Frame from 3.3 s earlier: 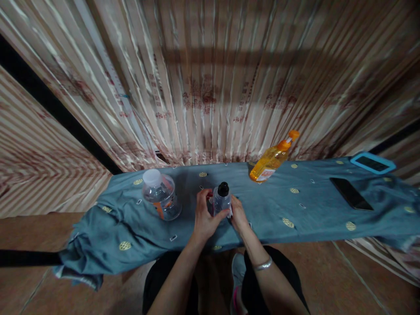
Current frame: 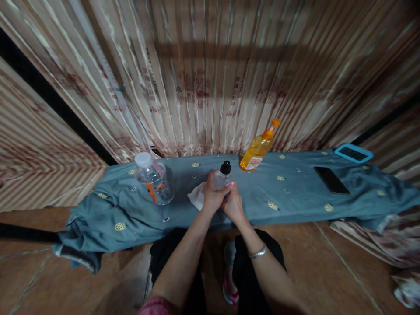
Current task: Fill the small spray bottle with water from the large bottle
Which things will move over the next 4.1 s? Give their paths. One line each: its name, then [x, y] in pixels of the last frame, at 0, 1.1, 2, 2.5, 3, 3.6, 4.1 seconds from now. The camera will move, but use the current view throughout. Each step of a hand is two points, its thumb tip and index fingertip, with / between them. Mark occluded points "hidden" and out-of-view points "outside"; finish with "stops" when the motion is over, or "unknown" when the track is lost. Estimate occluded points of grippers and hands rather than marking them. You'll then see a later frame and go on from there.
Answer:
small clear bottle with black cap and pink label: [222, 180] [259, 167] stops
large clear bottle with white cap and orange label: [155, 180] [155, 180] [155, 180] [155, 180] [168, 180] [188, 184] [196, 187]
white tissue: [198, 196] [198, 196] [198, 196] [200, 198] [199, 193] [191, 168] [189, 168]
left hand: [230, 185]/[221, 172] [215, 194]/[205, 177] [207, 197]/[200, 180] [162, 193]/[125, 183] [178, 183]/[163, 175] [195, 193]/[183, 179] [205, 199]/[195, 181]
right hand: [215, 192]/[220, 184] [253, 171]/[259, 169] [235, 190]/[242, 183] [203, 191]/[208, 184] [202, 181]/[203, 177] [185, 167]/[185, 162] [192, 157]/[190, 159]

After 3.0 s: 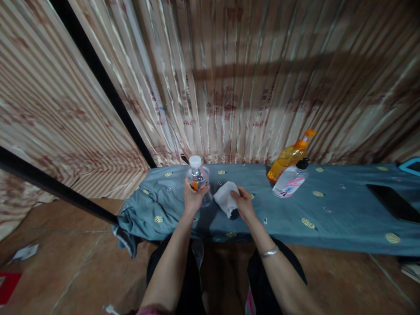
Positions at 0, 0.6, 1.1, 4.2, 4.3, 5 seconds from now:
large clear bottle with white cap and orange label: [199, 182] [217, 188] [224, 191] [221, 183] stops
white tissue: [226, 198] [222, 172] [220, 172] [236, 180] [234, 182] [235, 177]
left hand: [208, 186]/[195, 178] [223, 196]/[212, 183] [232, 204]/[222, 185] [231, 197]/[213, 177] [228, 196]/[211, 177] [228, 196]/[215, 181]
right hand: [229, 186]/[230, 183] [216, 172]/[215, 168] [222, 163]/[219, 165] [231, 184]/[232, 179] [230, 186]/[231, 182] [227, 180]/[226, 177]

